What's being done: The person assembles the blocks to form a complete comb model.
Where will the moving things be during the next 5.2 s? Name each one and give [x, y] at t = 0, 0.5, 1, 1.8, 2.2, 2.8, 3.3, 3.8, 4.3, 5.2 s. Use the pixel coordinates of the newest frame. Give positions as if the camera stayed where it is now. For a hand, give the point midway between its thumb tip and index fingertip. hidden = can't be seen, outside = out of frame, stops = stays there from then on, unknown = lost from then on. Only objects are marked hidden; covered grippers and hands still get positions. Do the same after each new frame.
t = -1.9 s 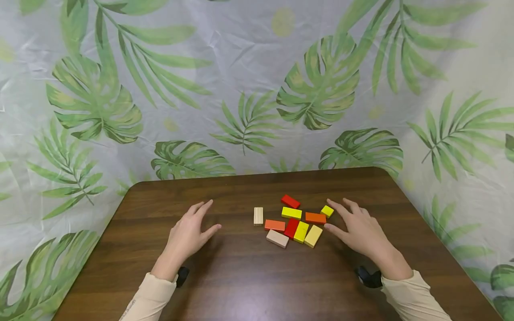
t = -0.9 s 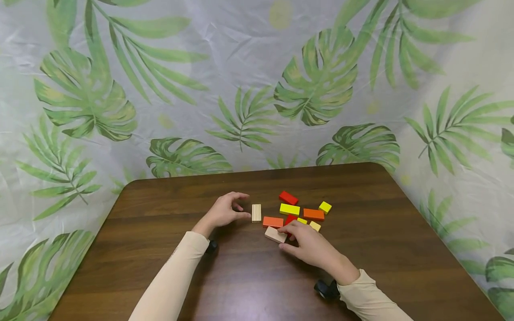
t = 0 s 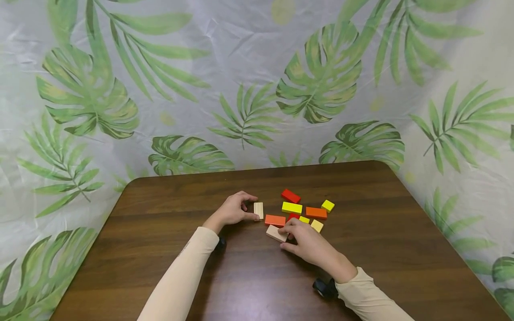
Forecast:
pale striped wooden block: [259, 210] [258, 210] [242, 204] [237, 203] stops
pinkish beige wooden block: [277, 234] [277, 234] [277, 234] [277, 233] [275, 234] [270, 238] [269, 239] [269, 240] [265, 240] [241, 229]
left hand: [262, 208] [261, 211] [246, 204] [239, 202] stops
right hand: [283, 239] [284, 240] [284, 239] [284, 239] [282, 241] [276, 238] [275, 239] [275, 241] [271, 241] [247, 229]

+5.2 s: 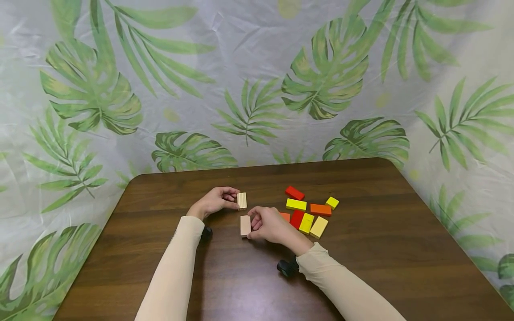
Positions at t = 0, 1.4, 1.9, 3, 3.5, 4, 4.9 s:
left hand: [244, 199] [245, 200] [245, 200] [245, 201] [246, 201] [246, 201] [249, 210]

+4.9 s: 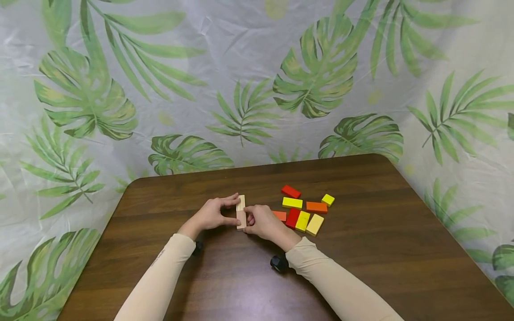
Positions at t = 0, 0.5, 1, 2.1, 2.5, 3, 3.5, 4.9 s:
right hand: [247, 220] [248, 221] [247, 221] [254, 220] [277, 218] [308, 220] [321, 225] [321, 227]

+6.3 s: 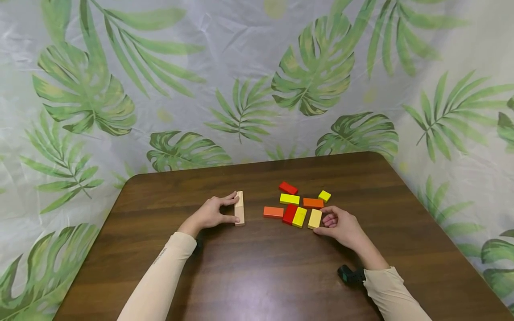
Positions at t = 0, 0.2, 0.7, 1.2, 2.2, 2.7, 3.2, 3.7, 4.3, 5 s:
pale yellow rectangular block: [315, 219] [316, 217] [307, 211] [284, 217] [252, 232] [244, 233] stops
right hand: [319, 221] [321, 219] [311, 213] [289, 218] [257, 233] [250, 233] stops

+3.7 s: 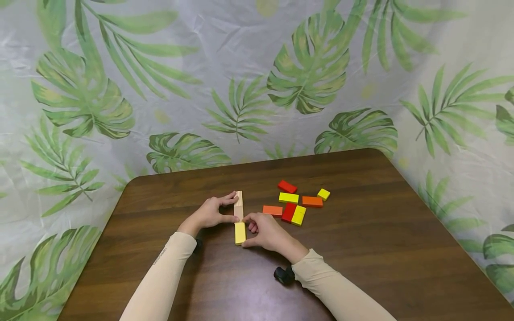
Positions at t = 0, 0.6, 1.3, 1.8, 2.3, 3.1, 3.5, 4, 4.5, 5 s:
right hand: [246, 233] [246, 234] [246, 235] [246, 235] [246, 235] [260, 224] [296, 199] [326, 186] [329, 189] [325, 193]

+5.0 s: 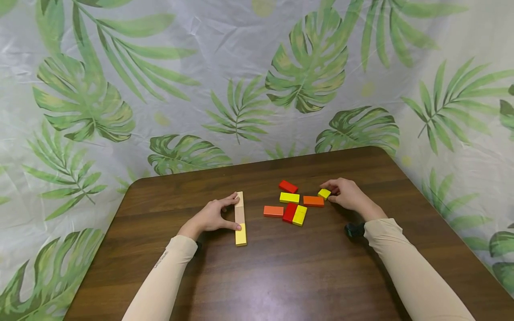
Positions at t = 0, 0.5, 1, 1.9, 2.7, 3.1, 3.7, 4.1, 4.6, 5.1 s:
small yellow square block: [324, 193] [326, 193] [328, 193] [331, 193] [331, 194] [330, 196] [330, 194] [319, 197] [298, 208] [278, 223]
right hand: [326, 193] [329, 193] [332, 194] [335, 193] [333, 195] [334, 196] [336, 197] [326, 199] [306, 211] [287, 227]

